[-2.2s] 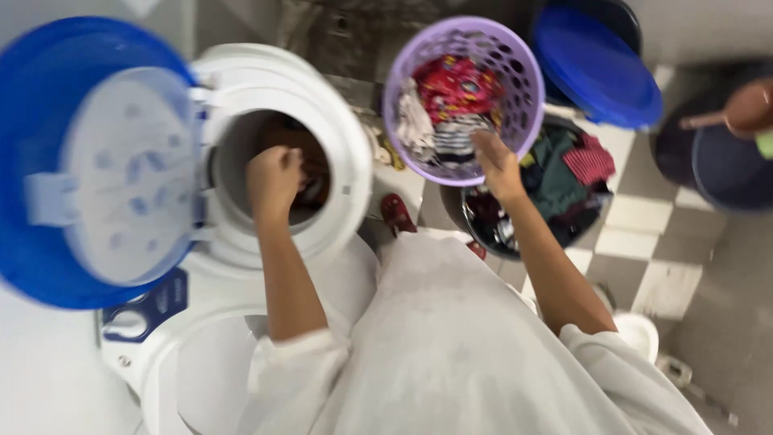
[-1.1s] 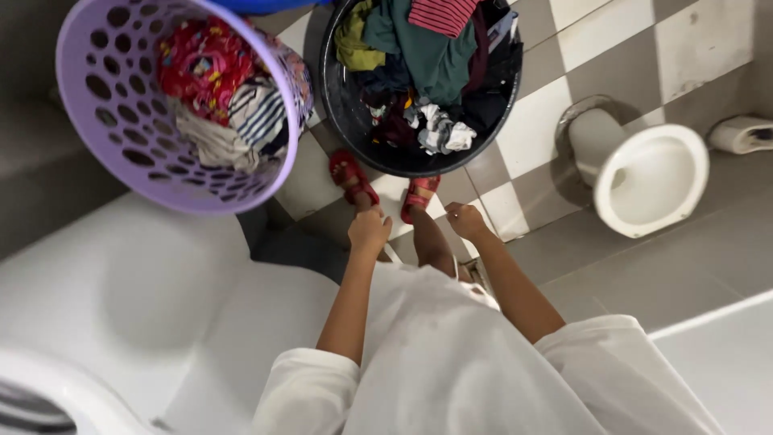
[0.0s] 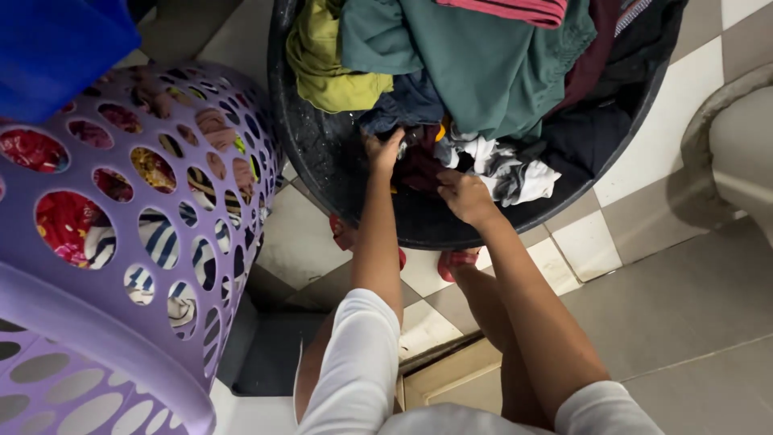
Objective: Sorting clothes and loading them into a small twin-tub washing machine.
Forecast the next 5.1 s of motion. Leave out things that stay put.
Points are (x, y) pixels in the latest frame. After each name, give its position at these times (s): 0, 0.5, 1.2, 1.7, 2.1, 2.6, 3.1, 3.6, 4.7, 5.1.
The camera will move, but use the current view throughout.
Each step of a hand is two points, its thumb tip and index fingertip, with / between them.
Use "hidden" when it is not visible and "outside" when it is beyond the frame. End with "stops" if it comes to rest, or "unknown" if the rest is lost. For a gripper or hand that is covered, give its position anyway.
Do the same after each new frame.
bundle of brown, red and mint clothes: (417, 157) (424, 147) (439, 382) outside outside outside outside outside outside outside
left hand: (403, 127)/(371, 116) (415, 155)/(411, 156) (400, 318)/(408, 286) outside/(439, 376) (366, 425)/(388, 330) outside/(290, 418) outside outside outside/(163, 433) outside
right hand: (442, 190)/(442, 177) (461, 215)/(461, 200) (489, 268)/(435, 246) (502, 328)/(446, 273) (489, 363)/(456, 302) outside/(377, 384) outside/(200, 431) outside outside outside

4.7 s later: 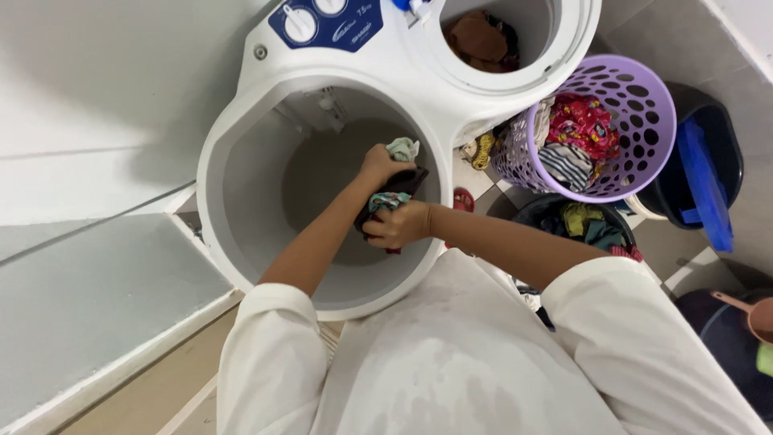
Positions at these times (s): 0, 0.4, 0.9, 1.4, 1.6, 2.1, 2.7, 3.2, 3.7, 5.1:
bundle of brown, red and mint clothes: (394, 193) (416, 136) (459, 36) (476, 24) (477, 25) (477, 52) (448, 88) (450, 90) (437, 103) hidden
left hand: (414, 167)/(394, 161) (394, 101)/(409, 112) (435, 38)/(431, 34) (432, 24)/(411, 43) (416, 44)/(419, 30) (453, 58)/(444, 41) (444, 117)/(435, 125) (450, 99)/(468, 90) (459, 113)/(465, 107) (540, 250)/(545, 243)
right hand: (383, 234)/(380, 232) (431, 172)/(436, 152) (513, 26)/(521, 26) outside outside (505, 35)/(505, 26) (481, 102)/(471, 106) (528, 14)/outside (541, 15)/outside (471, 322)/(470, 322)

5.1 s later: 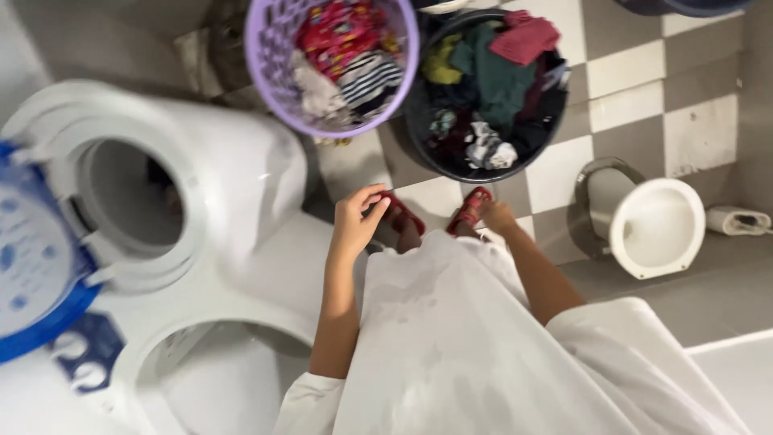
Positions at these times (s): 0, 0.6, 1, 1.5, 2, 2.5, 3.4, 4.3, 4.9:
bunch of yellow, blue and pink small clothes: (442, 122) (442, 122) (442, 122) (442, 122) (442, 122) (430, 131) (447, 127) (428, 130) (434, 139)
small maroon garment: (458, 133) (458, 133) (458, 133) (448, 130) (435, 107) (437, 98) stops
left hand: (387, 199)/(384, 184) (458, 177)/(450, 164) (449, 165)/(447, 153) (444, 157)/(440, 144) (430, 134)/(425, 126) (440, 144)/(433, 127) (428, 154)/(425, 143) (421, 157)/(415, 146) (409, 151)/(409, 157)
right hand: (479, 210)/(480, 209) (512, 217)/(509, 216) (487, 194)/(486, 191) (466, 184)/(467, 172) (474, 178)/(478, 166) (476, 173)/(480, 163) (471, 158)/(468, 146) (440, 151)/(443, 149) (432, 172)/(430, 167)

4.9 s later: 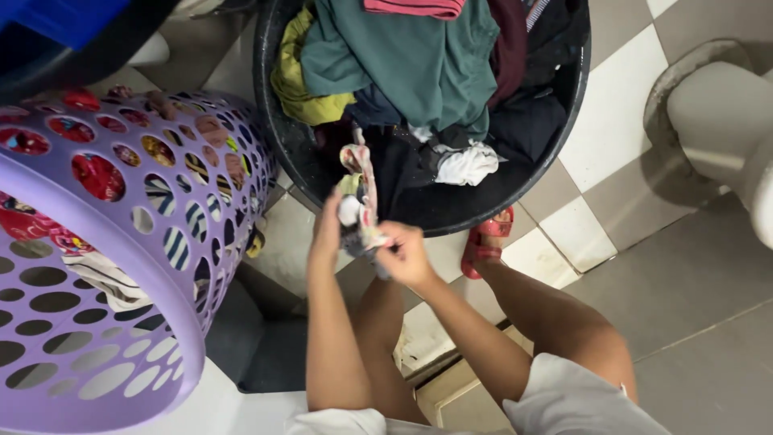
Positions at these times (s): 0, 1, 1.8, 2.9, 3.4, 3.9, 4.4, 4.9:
bunch of yellow, blue and pink small clothes: (356, 203) (350, 239) outside hidden hidden hidden outside outside
bunch of white and dark gray socks: (463, 161) (460, 180) (517, 329) hidden hidden outside outside outside
left hand: (345, 199)/(354, 203) (348, 241)/(336, 228) (362, 354)/(338, 326) unknown
right hand: (380, 245)/(374, 237) (438, 180)/(434, 173) (537, 359)/(552, 336) unknown

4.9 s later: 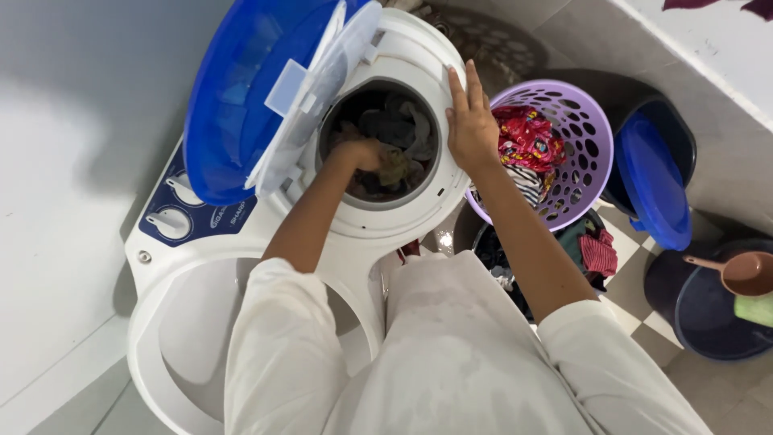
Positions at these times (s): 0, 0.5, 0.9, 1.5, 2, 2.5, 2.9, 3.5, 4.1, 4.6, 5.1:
bunch of yellow, blue and pink small clothes: (389, 157) (403, 182) (403, 182) hidden hidden hidden hidden hidden hidden hidden hidden
bunch of blue-gray and white socks: hidden hidden (502, 292) (502, 292) (502, 292) (489, 278) (495, 279) (496, 272) (489, 260) (496, 270) (495, 265)
dark navy garment: (543, 317) (543, 317) (543, 317) (543, 317) (543, 317) (543, 317) (543, 317) (543, 317) (543, 317) (548, 294) (556, 300)
left hand: (389, 175)/(392, 168) (406, 146)/(412, 144) (513, 274)/(518, 275) (515, 328)/(516, 321) (481, 312)/(483, 306) (492, 298)/(494, 293) (486, 286)/(486, 280) (489, 268)/(486, 260) (485, 257)/(478, 247) (470, 252)/(470, 255) (475, 258)/(463, 248)
right hand: (450, 111)/(453, 68) (470, 142)/(496, 104) (484, 328)/(489, 325) (487, 369)/(486, 365) (476, 315)/(502, 312) (469, 277)/(494, 271) (478, 279)/(493, 281) (505, 280)/(511, 276) (476, 277)/(479, 279) (490, 284)/(495, 278) (491, 286)/(499, 285)

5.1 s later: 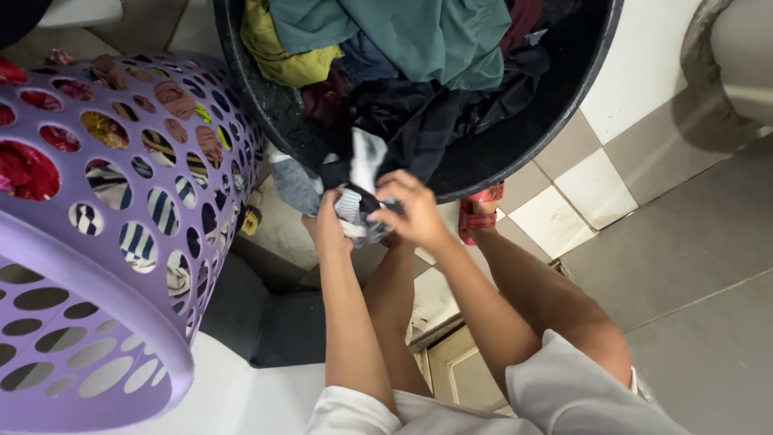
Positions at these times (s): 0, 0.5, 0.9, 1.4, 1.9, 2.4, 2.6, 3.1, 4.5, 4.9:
bunch of blue-gray and white socks: (336, 187) (341, 187) (341, 190) (329, 196) (320, 205) (317, 213) (320, 213) (333, 282) outside outside
black garment: (384, 109) (384, 109) (384, 109) (384, 109) (384, 109) (403, 151) (400, 165) (467, 301) hidden hidden
dark navy garment: (441, 121) (448, 135) (448, 135) (492, 150) (526, 91) (511, 86) stops
left hand: (337, 190)/(322, 192) (349, 186)/(334, 181) (346, 191)/(323, 185) (335, 199)/(317, 191) (330, 205)/(313, 200) (326, 211)/(310, 204) (330, 209)/(313, 205) (348, 274)/(323, 264) outside outside
right hand: (369, 220)/(380, 196) (436, 169)/(445, 170) (374, 217)/(368, 197) (527, 152)/(527, 131) (451, 139)/(466, 104) (405, 179)/(404, 165) (421, 208)/(436, 189) (503, 317)/(524, 306) unknown

